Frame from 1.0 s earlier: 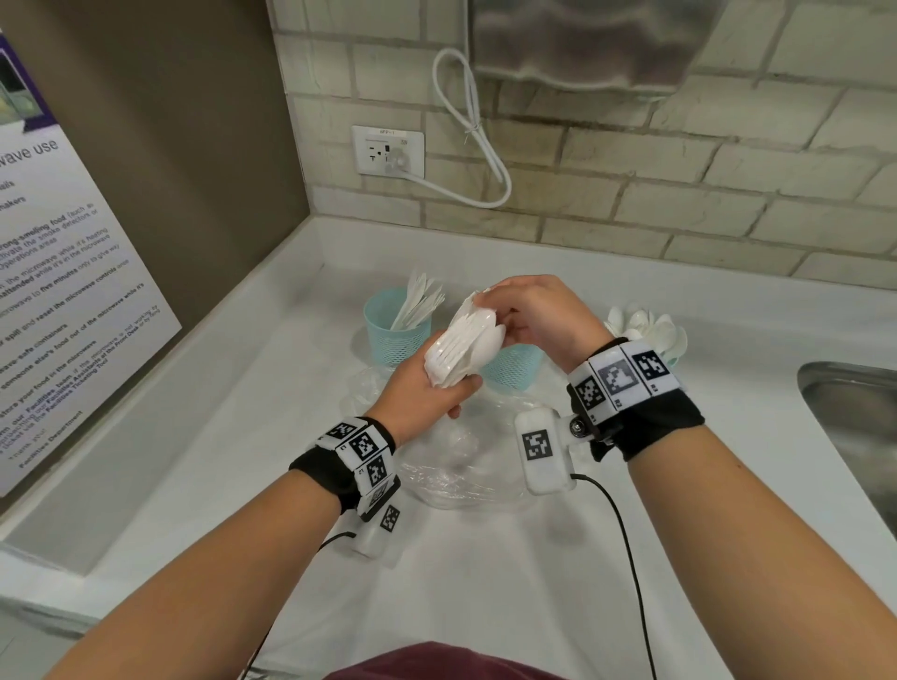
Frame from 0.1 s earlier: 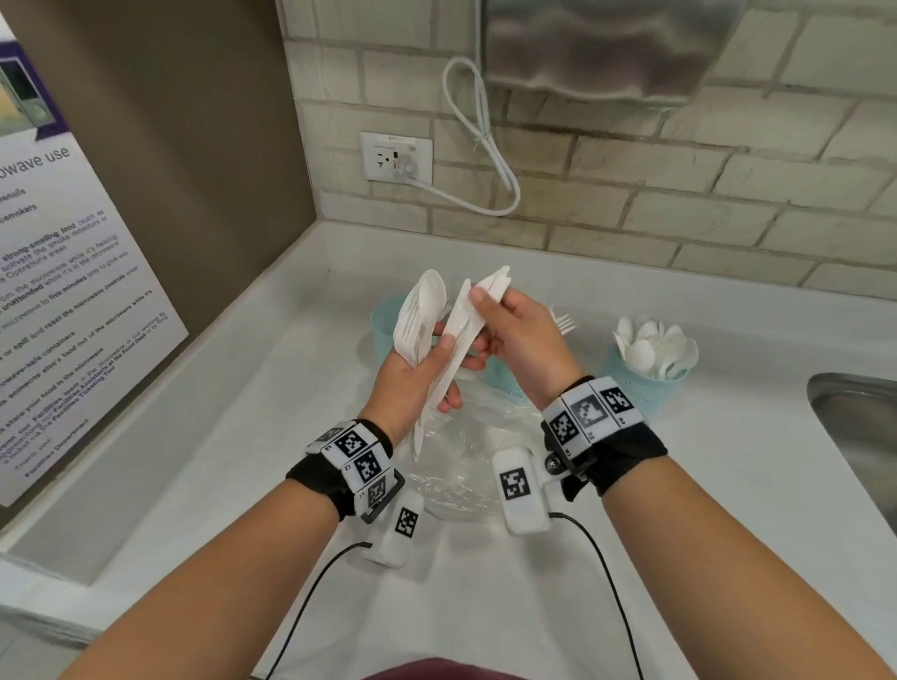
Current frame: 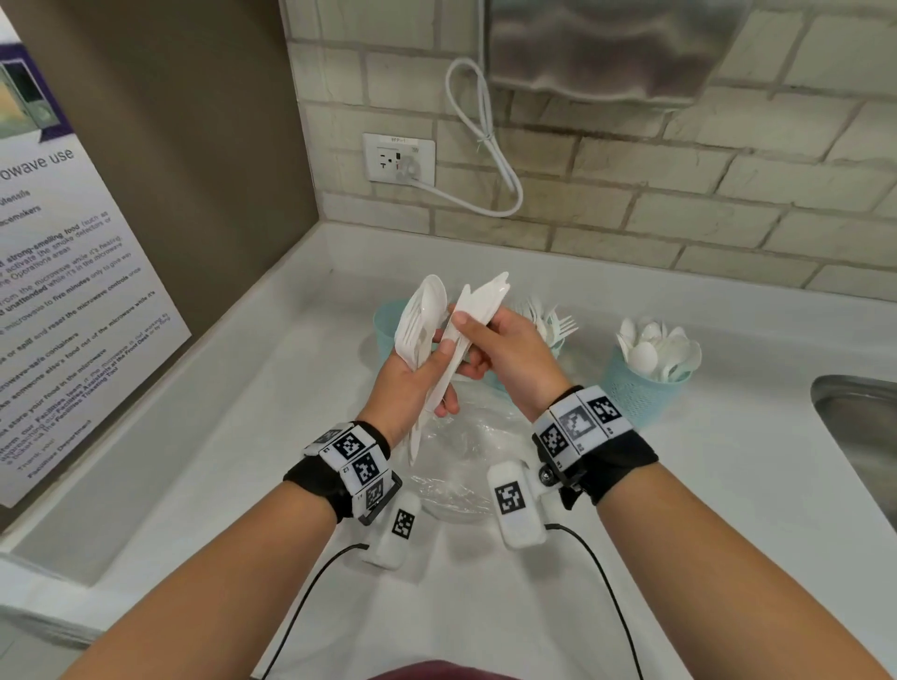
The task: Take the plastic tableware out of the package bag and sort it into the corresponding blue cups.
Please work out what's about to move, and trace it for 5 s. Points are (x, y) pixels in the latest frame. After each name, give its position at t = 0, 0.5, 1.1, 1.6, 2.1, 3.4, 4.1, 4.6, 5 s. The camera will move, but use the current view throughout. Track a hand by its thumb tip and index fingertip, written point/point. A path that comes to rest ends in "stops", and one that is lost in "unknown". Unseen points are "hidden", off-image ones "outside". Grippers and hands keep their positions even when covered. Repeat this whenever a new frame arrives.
bunch of white plastic knives: (462, 334) (481, 240) (426, 309) stops
bunch of white plastic forks: (412, 336) (352, 330) (354, 332) (373, 333) (373, 330) (422, 316) (494, 313) (617, 226) (552, 310)
bunch of white plastic spoons: (430, 314) (373, 307) (373, 310) (390, 314) (392, 314) (453, 295) (532, 294) (502, 300) (499, 301)
left hand: (450, 336)/(460, 338) (391, 324)/(397, 326) (381, 313)/(410, 326) (382, 305)/(423, 366) (382, 301)/(433, 344) (441, 324)/(441, 346) (495, 338)/(493, 313) (485, 322)/(482, 317) (478, 325)/(485, 321)
right hand: (460, 314)/(452, 320) (485, 211)/(478, 214) (420, 253)/(416, 246) (395, 312)/(408, 285) (399, 310)/(407, 318) (451, 276)/(441, 264) (471, 332)/(485, 299) (597, 217)/(603, 209) (554, 304)/(541, 311)

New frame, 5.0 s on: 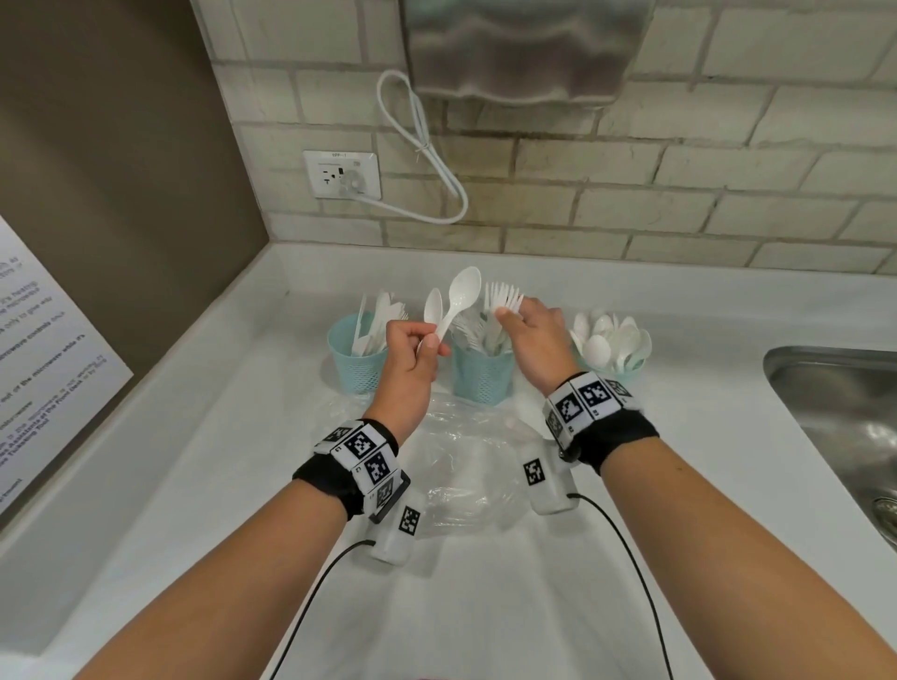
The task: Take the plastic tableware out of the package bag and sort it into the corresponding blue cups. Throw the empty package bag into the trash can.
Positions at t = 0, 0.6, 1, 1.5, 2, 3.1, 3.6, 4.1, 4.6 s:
bunch of white plastic spoons: (450, 308) (505, 314) (585, 331) (609, 340) stops
clear plastic package bag: (455, 465) (455, 465) (455, 465) (455, 465) (455, 465) (439, 511) (454, 529) (454, 551) (429, 495)
left hand: (429, 335)/(434, 331) (479, 337)/(476, 335) (594, 358)/(570, 344) (601, 371)/(594, 358) (491, 395)/(504, 383) (355, 433)/(383, 433) (287, 452)/(320, 426) (339, 457)/(338, 419) (365, 536)/(322, 413)
right hand: (503, 307)/(493, 314) (572, 274)/(534, 259) (600, 308)/(590, 294) (661, 307)/(636, 306) (561, 374)/(543, 366) (533, 453)/(521, 453) (627, 480)/(630, 455) (589, 459)/(589, 436) (581, 404)/(542, 376)

